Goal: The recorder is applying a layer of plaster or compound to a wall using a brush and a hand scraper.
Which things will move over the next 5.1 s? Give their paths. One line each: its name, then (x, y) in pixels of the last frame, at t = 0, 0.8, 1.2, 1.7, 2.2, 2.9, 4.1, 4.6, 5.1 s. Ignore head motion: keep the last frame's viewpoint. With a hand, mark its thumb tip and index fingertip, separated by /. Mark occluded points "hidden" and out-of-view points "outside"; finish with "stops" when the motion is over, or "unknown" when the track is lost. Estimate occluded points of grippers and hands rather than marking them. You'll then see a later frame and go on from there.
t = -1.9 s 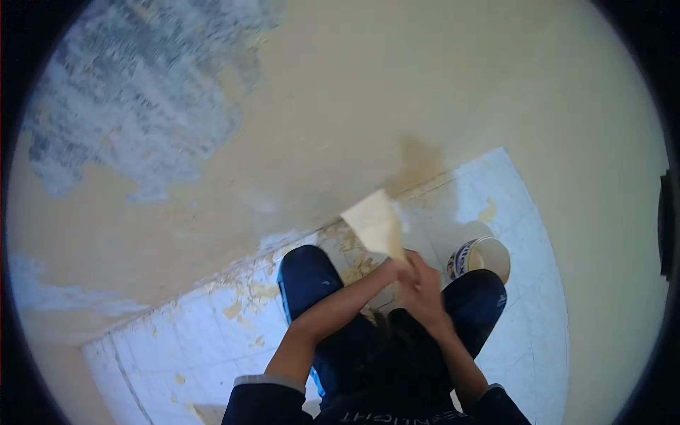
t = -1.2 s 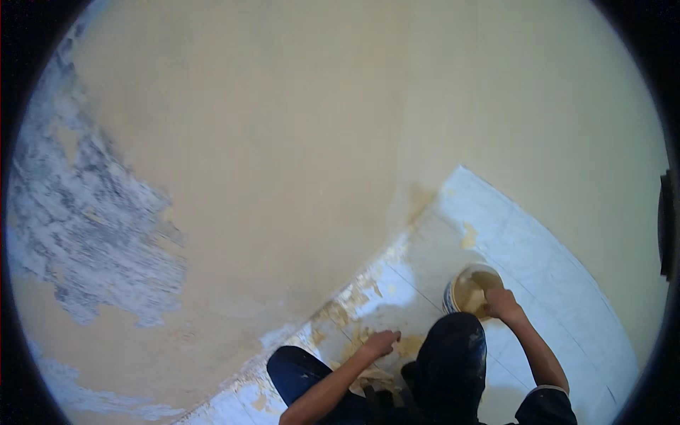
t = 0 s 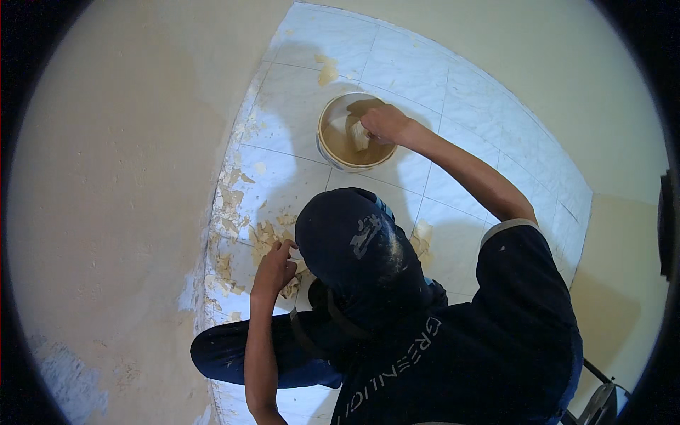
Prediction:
wide paint brush: (360, 134) (360, 132) (398, 135) hidden hidden hidden hidden hidden hidden
left hand: (289, 262)/(293, 246) (285, 258)/(285, 240) (288, 252)/(288, 235) (213, 281)/(201, 263) unknown
right hand: (374, 137)/(371, 129) (375, 135)/(380, 129) (419, 144)/(411, 158) outside unknown

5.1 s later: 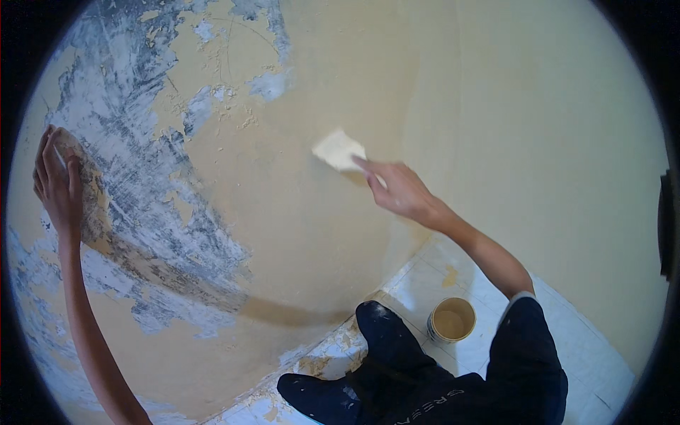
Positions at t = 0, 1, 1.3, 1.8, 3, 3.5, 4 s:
wide paint brush: (344, 153) (296, 44) (330, 63) (292, 86) (289, 104) (304, 118) (305, 117)
right hand: (369, 171)/(357, 155) (331, 77)/(315, 58) (356, 92)/(348, 63) (328, 110)/(301, 86) (319, 130)/(300, 111) (336, 143)/(314, 123) (333, 140)/(310, 120)

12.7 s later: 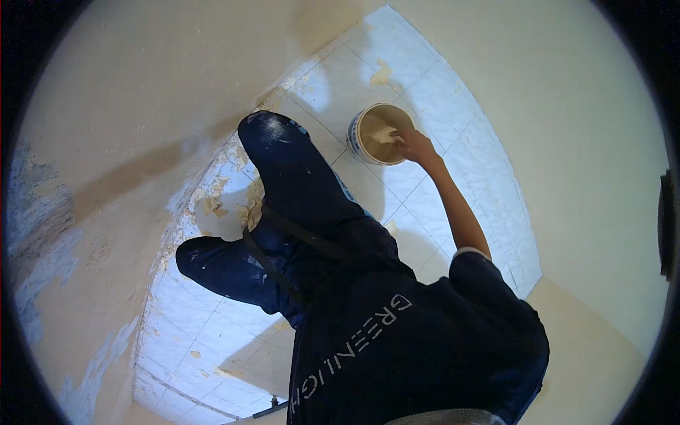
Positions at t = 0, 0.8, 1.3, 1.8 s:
wide paint brush: (386, 135) (389, 100) hidden hidden
right hand: (396, 146)/(395, 136) (404, 124)/(385, 124) unknown

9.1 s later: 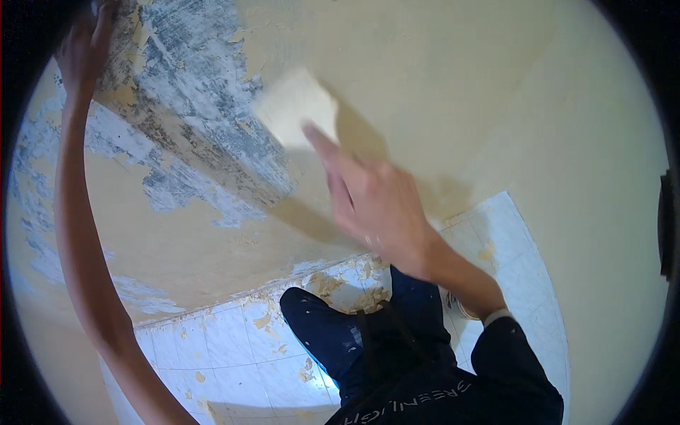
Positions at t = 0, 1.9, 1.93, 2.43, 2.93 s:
wide paint brush: (303, 115) (286, 143) (278, 144) (361, 271) (326, 155)
right hand: (333, 174)/(315, 136) (301, 174)/(285, 143) (306, 184)/(291, 154) (372, 288)/(375, 273) (361, 207)/(356, 167)

